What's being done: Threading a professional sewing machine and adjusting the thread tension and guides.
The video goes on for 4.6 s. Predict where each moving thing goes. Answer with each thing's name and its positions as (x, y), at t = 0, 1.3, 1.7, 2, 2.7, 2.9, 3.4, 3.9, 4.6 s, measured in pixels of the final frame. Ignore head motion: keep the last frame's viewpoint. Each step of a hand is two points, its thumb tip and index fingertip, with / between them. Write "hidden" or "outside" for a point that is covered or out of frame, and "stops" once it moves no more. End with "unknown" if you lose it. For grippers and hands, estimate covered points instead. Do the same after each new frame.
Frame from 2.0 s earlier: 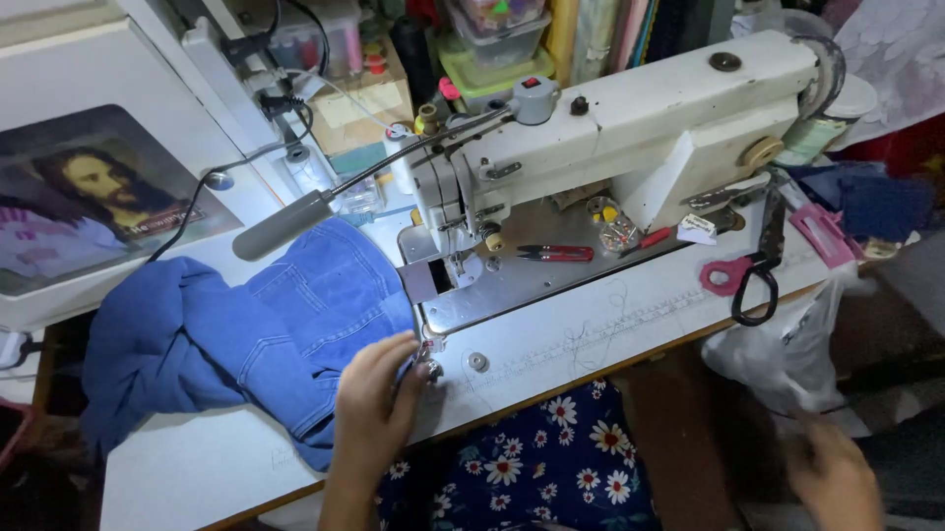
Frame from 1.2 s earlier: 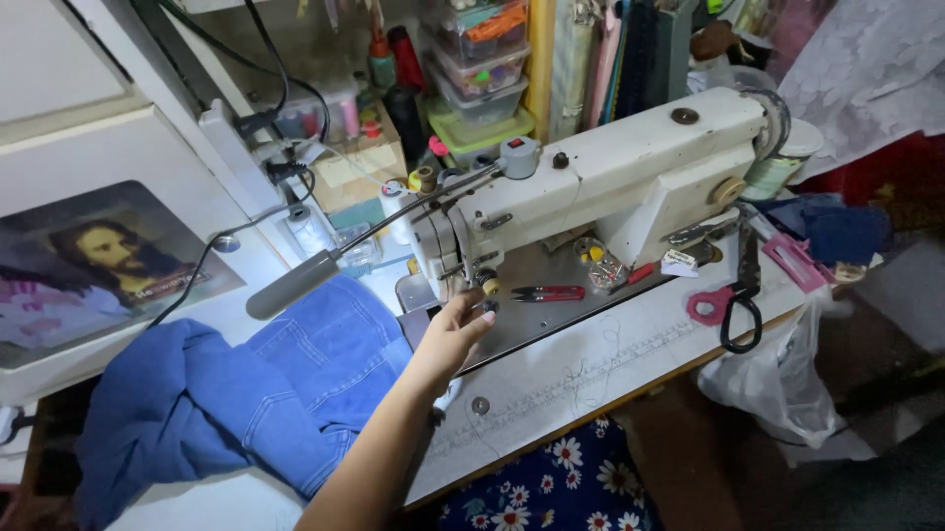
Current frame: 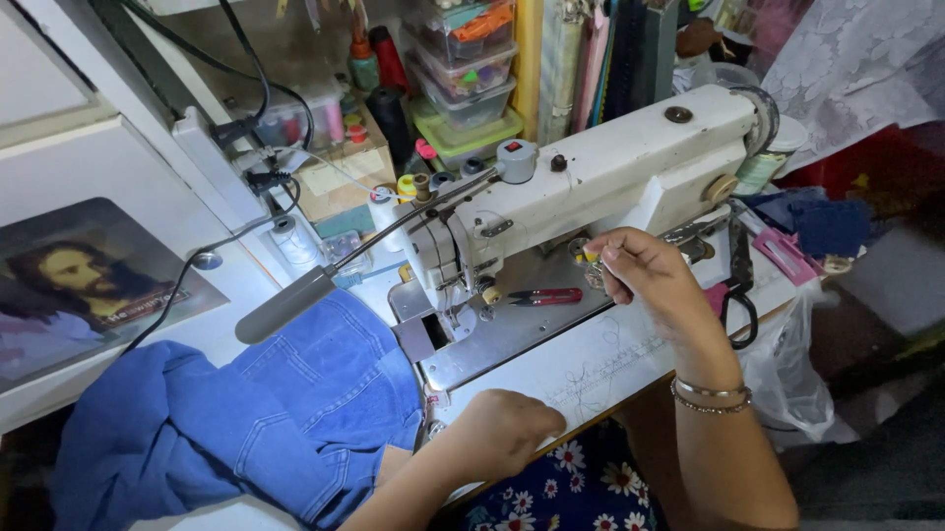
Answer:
thin sewing thread: (576, 336) (474, 323) (477, 315) (468, 324) (597, 229) (596, 241) (583, 223) (563, 155) (547, 156)
left hand: (534, 428)/(553, 440) (468, 327)/(475, 321) (468, 326)/(476, 325) (469, 351)/(469, 346) (539, 166)/(540, 177) (541, 154)/(542, 165) (534, 163)/(536, 164) (536, 162)/(538, 161) (537, 157)/(538, 156)
right hand: (607, 250)/(590, 254) outside (527, 479)/(527, 458) (603, 278)/(613, 247) (650, 286)/(622, 288) (650, 316)/(623, 318) (627, 309)/(617, 275) (590, 172)/(580, 158) (558, 161)/(557, 155)

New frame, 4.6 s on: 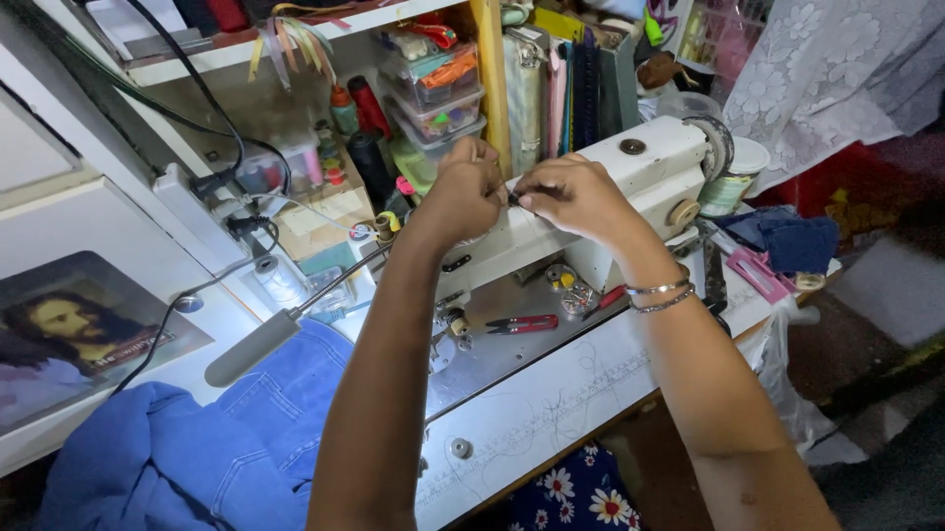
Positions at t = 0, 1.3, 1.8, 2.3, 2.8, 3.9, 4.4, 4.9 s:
thin sewing thread: (511, 195) (514, 195) (515, 189) (513, 192) (510, 191) (517, 188) (518, 194) (515, 219)
left hand: (502, 196)/(504, 194) (502, 185)/(504, 188) (510, 192)/(511, 192) (504, 186)/(505, 190) (502, 187)/(503, 188) (497, 190)/(499, 191) (488, 212)/(493, 200) (472, 221)/(481, 213)
right hand: (520, 199)/(519, 194) (520, 212)/(525, 205) (522, 195)/(518, 189) (519, 198)/(519, 193) (516, 198)/(521, 196) (525, 195)/(527, 185) (542, 196)/(535, 200) (539, 239)/(542, 236)

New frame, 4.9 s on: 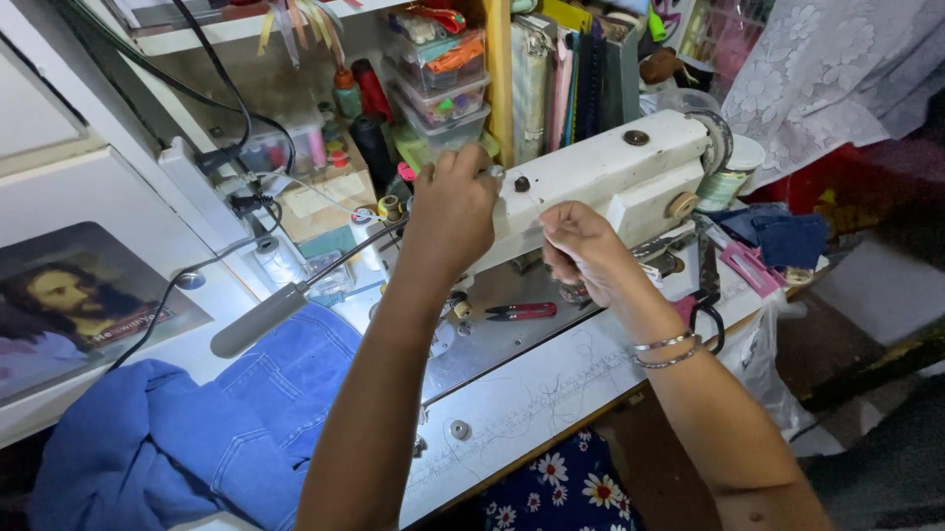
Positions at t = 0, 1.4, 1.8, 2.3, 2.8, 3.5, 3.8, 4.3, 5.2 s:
thin sewing thread: (523, 202) (522, 210) (546, 183) (543, 167) (528, 185) (534, 165) (532, 164) (524, 176) (533, 176)
left hand: (481, 202)/(489, 195) (491, 192)/(496, 192) (513, 184)/(513, 190) (499, 203)/(508, 205) (492, 204)/(506, 211) (490, 187)/(504, 181) (497, 189)/(511, 184) (513, 179)/(526, 177) (515, 187)/(517, 178)
right hand: (546, 222)/(549, 220) (550, 222)/(537, 226) (581, 186)/(572, 188) (575, 154)/(573, 155) (556, 188)/(547, 188) (574, 160)/(570, 163) (564, 151)/(560, 152) (530, 193)/(527, 177) (543, 167)/(542, 166)

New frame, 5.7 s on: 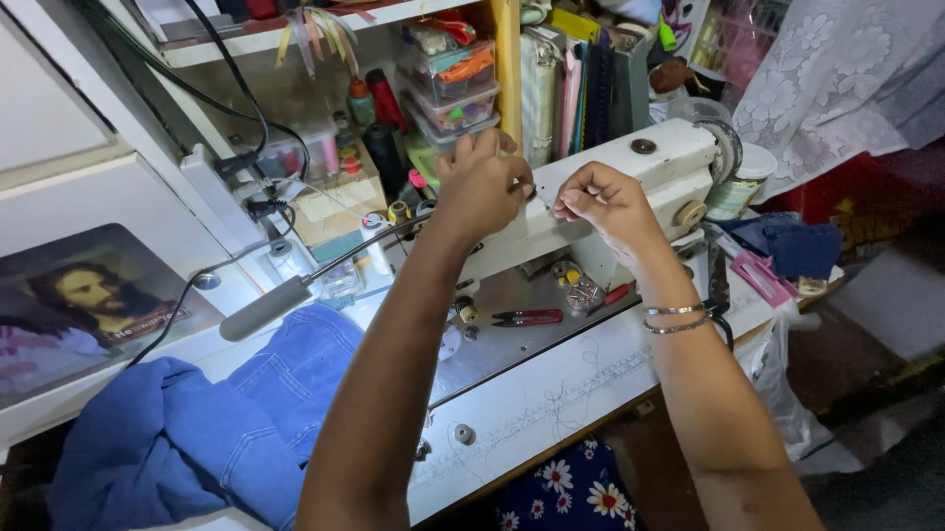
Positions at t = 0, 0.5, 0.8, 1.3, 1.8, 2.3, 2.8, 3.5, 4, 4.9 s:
thin sewing thread: (548, 202) (543, 206) (541, 206) (542, 206) (548, 207) (537, 221) (527, 233) (546, 207) (543, 214) (534, 186)
left hand: (523, 188)/(527, 184) (523, 191)/(526, 188) (525, 188)/(524, 186) (524, 190)/(530, 189) (520, 190)/(536, 192) (519, 190)/(530, 188) (522, 188)/(521, 186) (511, 197)/(515, 197) (513, 193)/(514, 194) (512, 206)/(513, 205)
right hand: (557, 194)/(559, 198) (553, 208)/(555, 213) (548, 215)/(548, 220) (550, 213)/(550, 219) (563, 208)/(561, 215) (548, 236)/(545, 246) (531, 261)/(532, 276) (560, 238)/(566, 220) (572, 227)/(561, 225) (551, 176)/(538, 183)

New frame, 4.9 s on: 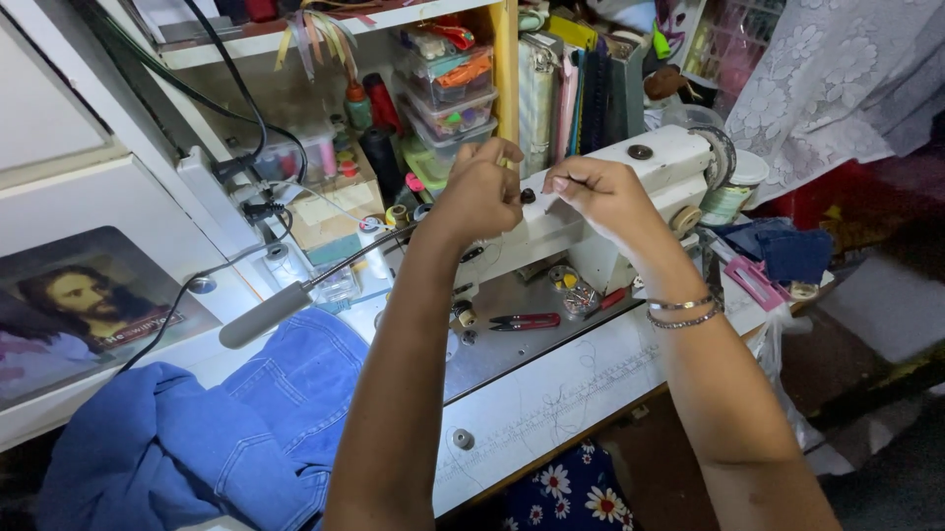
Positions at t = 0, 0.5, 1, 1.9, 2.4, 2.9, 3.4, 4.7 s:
thin sewing thread: (536, 189) (554, 192) (546, 194) (589, 215) (595, 228) (612, 249) (558, 206) (554, 174)
left hand: (514, 209)/(515, 208) (513, 206)/(514, 206) (511, 205)/(514, 207) (510, 197)/(515, 195) (511, 193)/(530, 193) (506, 193)/(527, 195) (514, 205)/(516, 205) (518, 204)/(516, 205)
right hand: (554, 179)/(541, 186) (585, 181)/(578, 188) (583, 169)/(574, 183) (677, 223)/(664, 235) (688, 247)/(670, 259) (723, 292)/(704, 300) (608, 224)/(615, 207) (580, 167)/(579, 139)

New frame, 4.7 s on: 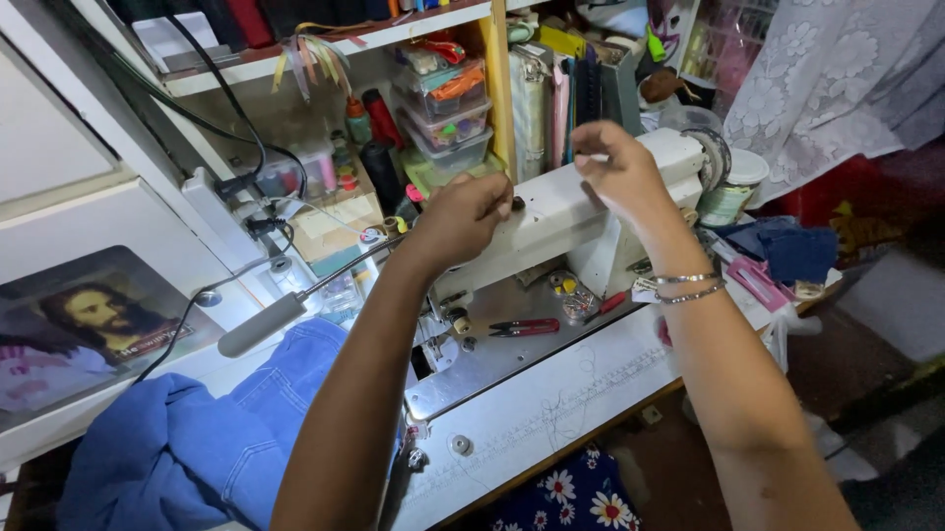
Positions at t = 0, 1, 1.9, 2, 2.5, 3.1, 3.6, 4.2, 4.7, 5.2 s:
thin sewing thread: (543, 180) (505, 216) (493, 210) (492, 211) (533, 255) (578, 283) (576, 265) (526, 215) (528, 193) (520, 200)
left hand: (508, 211)/(507, 211) (476, 196)/(480, 197) (414, 173)/(420, 174) (409, 174)/(415, 174) (388, 186)/(397, 189) (441, 184)/(446, 193) (496, 209)/(496, 207) (499, 204)/(501, 201) stops
right hand: (570, 172)/(568, 145) (534, 236)/(542, 229) (540, 223)/(540, 233) (543, 232)/(540, 236) (674, 346)/(656, 342) (723, 393)/(703, 393) (666, 367)/(661, 347) (550, 223)/(544, 227) (550, 168)/(544, 173) (530, 206)/(526, 197)

